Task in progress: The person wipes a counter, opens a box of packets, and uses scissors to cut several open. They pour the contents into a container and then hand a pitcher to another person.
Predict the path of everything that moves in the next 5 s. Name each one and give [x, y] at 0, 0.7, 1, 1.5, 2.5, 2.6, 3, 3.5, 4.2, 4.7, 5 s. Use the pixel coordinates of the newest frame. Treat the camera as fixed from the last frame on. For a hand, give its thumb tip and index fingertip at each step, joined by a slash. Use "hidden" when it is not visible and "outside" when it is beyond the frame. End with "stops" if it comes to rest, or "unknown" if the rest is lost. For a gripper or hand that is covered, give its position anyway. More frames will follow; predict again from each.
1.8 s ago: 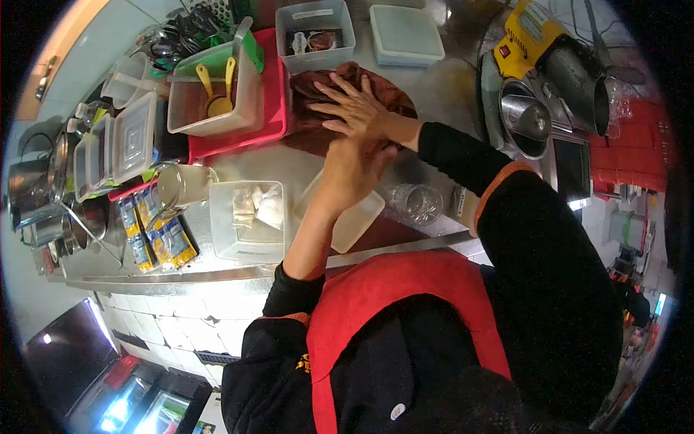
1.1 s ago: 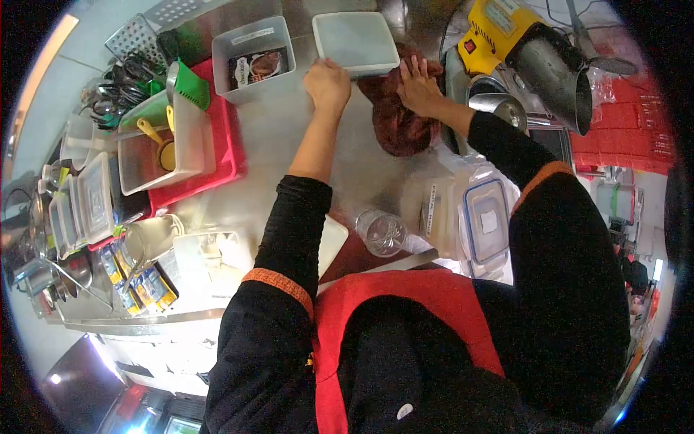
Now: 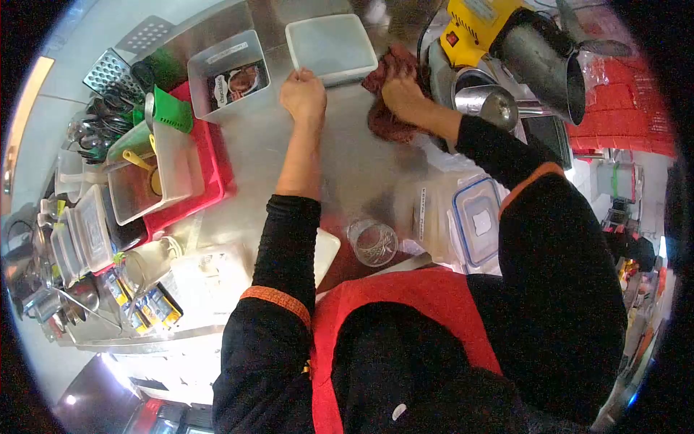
brown cloth: [395, 100] [399, 100] [414, 141] [410, 140] [346, 172] [357, 185] [363, 236] [368, 232] stops
clear drinking glass: [372, 241] [372, 241] [372, 241] [372, 241] [174, 256] [158, 270] [143, 332] [125, 345] [115, 326] [110, 337] [110, 337]
clear tub with white packets: [208, 282] [208, 282] [208, 282] [208, 282] [208, 282] [208, 282] [208, 282] [208, 282] [208, 282] [210, 286] [223, 262]
left hand: [305, 71]/[309, 79] [306, 68]/[309, 76] [295, 87]/[288, 89] [381, 268]/[389, 220] [189, 284]/[142, 270] [173, 298]/[130, 286] [157, 346]/[127, 351] [122, 337]/[114, 350] [103, 321]/[96, 337] [152, 327]/[152, 320] [169, 324]/[165, 314]
right hand: [386, 92]/[391, 82] [406, 111]/[387, 90] [425, 142]/[425, 135] [415, 145]/[407, 110] [362, 180]/[332, 159] [370, 189]/[340, 170] [372, 248]/[354, 235] [270, 238]/[279, 234] [276, 265]/[275, 252] [237, 282]/[241, 262] [276, 229]/[275, 210]

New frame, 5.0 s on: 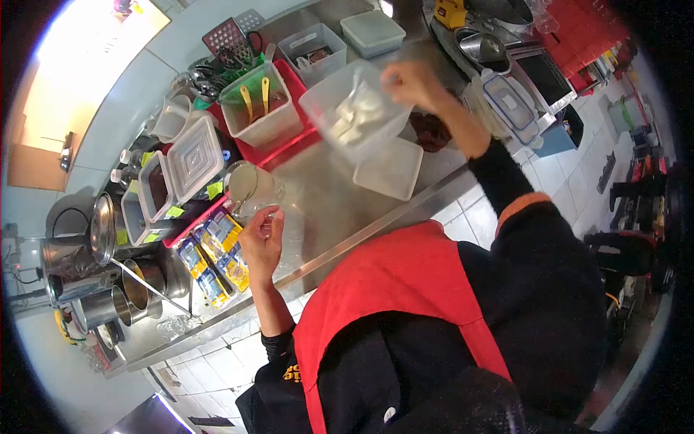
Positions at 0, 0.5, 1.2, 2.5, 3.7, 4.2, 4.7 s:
clear tub with white packets: [356, 111] [371, 16] [374, 21] stops
blue-rimmed clip lid: [510, 103] [510, 103] [510, 103] [396, 164] [349, 171] [336, 128] [351, 54]
white square lid: hidden hidden [501, 109] [501, 109] [371, 9] stops
left hand: [282, 214]/[277, 209] [312, 200]/[307, 195] [350, 177]/[346, 171] [386, 164]/[383, 152] [335, 179]/[327, 166] [315, 138]/[296, 120] [234, 193]/[234, 171]
right hand: [388, 88]/[384, 80] [395, 6]/[395, 4] [506, 62]/[501, 60] [461, 128]/[461, 114] [398, 4]/[404, 2] [354, 79]/[337, 78] [359, 51]/[357, 44]

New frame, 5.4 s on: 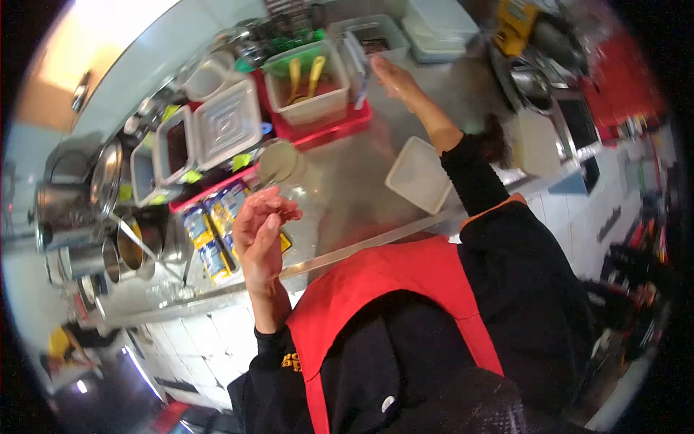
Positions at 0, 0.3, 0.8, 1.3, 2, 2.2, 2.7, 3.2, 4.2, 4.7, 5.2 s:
translucent rectangular lid: [537, 143] [537, 143] [540, 146] [537, 146] [443, 142] [436, 158] [433, 180] stops
glass pitcher with spoon: [282, 165] [282, 165] [282, 165] [282, 165] [282, 165] [282, 165] [282, 165] [282, 165] [282, 165] [289, 165] [395, 121]
left hand: [272, 218]/[272, 190] [319, 203]/[322, 178] [411, 172]/[414, 157] [406, 168]/[406, 157] [414, 157]/[416, 148] [414, 169]/[409, 169] [391, 211]/[374, 190] [256, 245]/[244, 241] [229, 213]/[207, 210] [226, 224]/[211, 220] [225, 221]/[213, 222]
right hand: [371, 64]/[373, 59] [501, 102]/[509, 94] [562, 149]/[562, 156] [554, 153]/[558, 153] [480, 128]/[472, 116] [468, 147]/[460, 134] [369, 42]/[361, 31] [358, 38]/[365, 33] [272, 227]/[271, 198] [302, 190]/[321, 192] [415, 135]/[419, 135]

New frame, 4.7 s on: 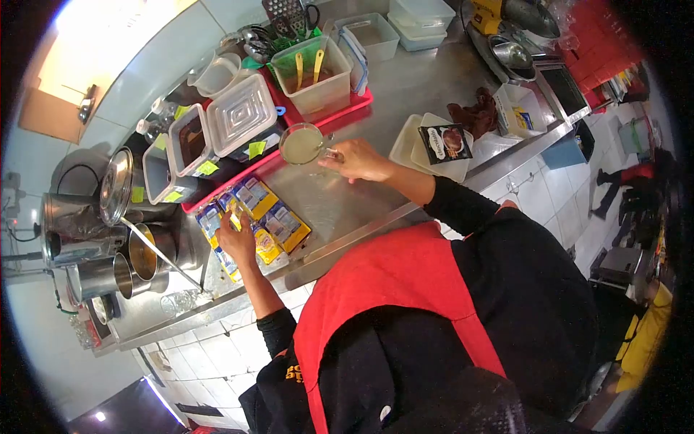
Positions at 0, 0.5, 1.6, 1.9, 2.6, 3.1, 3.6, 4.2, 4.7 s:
glass pitcher with spoon: [304, 148] [396, 96] [447, 51] stops
black-handled scissors: [310, 18] [310, 18] [310, 18] [310, 18] [310, 18] [310, 18] [346, 7] outside [419, 151]
yellow and blue sachet strip: [273, 215] [273, 215] [273, 215] [273, 215] [263, 263] [294, 226] [299, 220] [298, 209] [300, 210]
left hand: [244, 214]/[228, 213] [243, 211]/[230, 214] [253, 228]/[245, 232] [259, 192]/[235, 203] [210, 296]/[224, 218] [290, 233]/[287, 208] [283, 213]/[283, 210] [274, 193]/[278, 187] [291, 190]/[294, 185]
right hand: [320, 164]/[338, 167] [417, 103]/[420, 105] [468, 58]/[479, 63] [362, 117]/[366, 115] [235, 275]/[233, 265] [246, 91]/[246, 88] [298, 14]/[282, 20] [402, 1]/outside [414, 165]/[411, 153]

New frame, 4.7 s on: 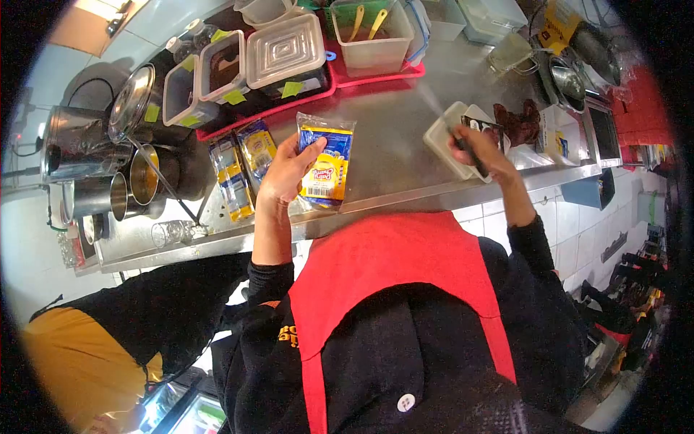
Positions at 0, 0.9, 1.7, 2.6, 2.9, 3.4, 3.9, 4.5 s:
black-handled scissors: [460, 139] [388, 146] [399, 127] [364, 110] stops
yellow and blue sachet strip: [324, 163] [300, 186] [271, 209] [404, 132] [396, 129] [382, 126] [394, 128] [397, 148]
yellow and blue sachet strip: [259, 152] [259, 152] [259, 152] [268, 173] [268, 172] [234, 183] [238, 215] [268, 177]
clear plastic wrapper: hidden hidden hidden [419, 134] [434, 100] [276, 175] [260, 209] [260, 209]
left hand: [323, 140]/[327, 135] [286, 167]/[291, 158] [239, 192]/[247, 181] [277, 143]/[242, 134] [271, 144]/[232, 136] [235, 168]/[213, 156] [225, 199]/[223, 161] [248, 163]/[247, 144]
right hand: [453, 151]/[453, 139] [382, 171]/[393, 149] [402, 143]/[424, 131] [425, 127]/[425, 118] [463, 58]/[456, 49] [309, 185]/[301, 170] [390, 108]/[398, 93] [385, 132]/[390, 118]

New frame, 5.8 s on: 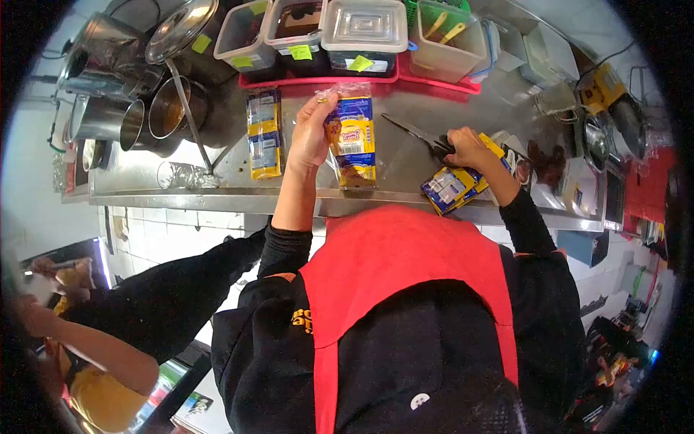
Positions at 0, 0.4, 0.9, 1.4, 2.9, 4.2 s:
black-handled scissors: [428, 140] [450, 129] [439, 121] [443, 121] [472, 98] [478, 106]
yellow and blue sachet strip: [354, 139] [349, 143] [356, 149] [351, 148] [487, 148] [474, 136]
yellow and blue sachet strip: [265, 133] [265, 133] [265, 133] [265, 133] [265, 133] [241, 145]
clear plastic wrapper: hidden hidden hidden hidden [575, 157] [360, 124]
left hand: [331, 98]/[340, 94] [344, 114]/[350, 103] [361, 115]/[365, 105] [354, 118]/[358, 111] [390, 143]/[385, 141] [259, 122]/[254, 112]
right hand: [448, 156]/[453, 144] [452, 156]/[460, 137] [441, 143]/[462, 123] [452, 145]/[467, 131] [621, 146]/[618, 140] [492, 117]/[491, 99]

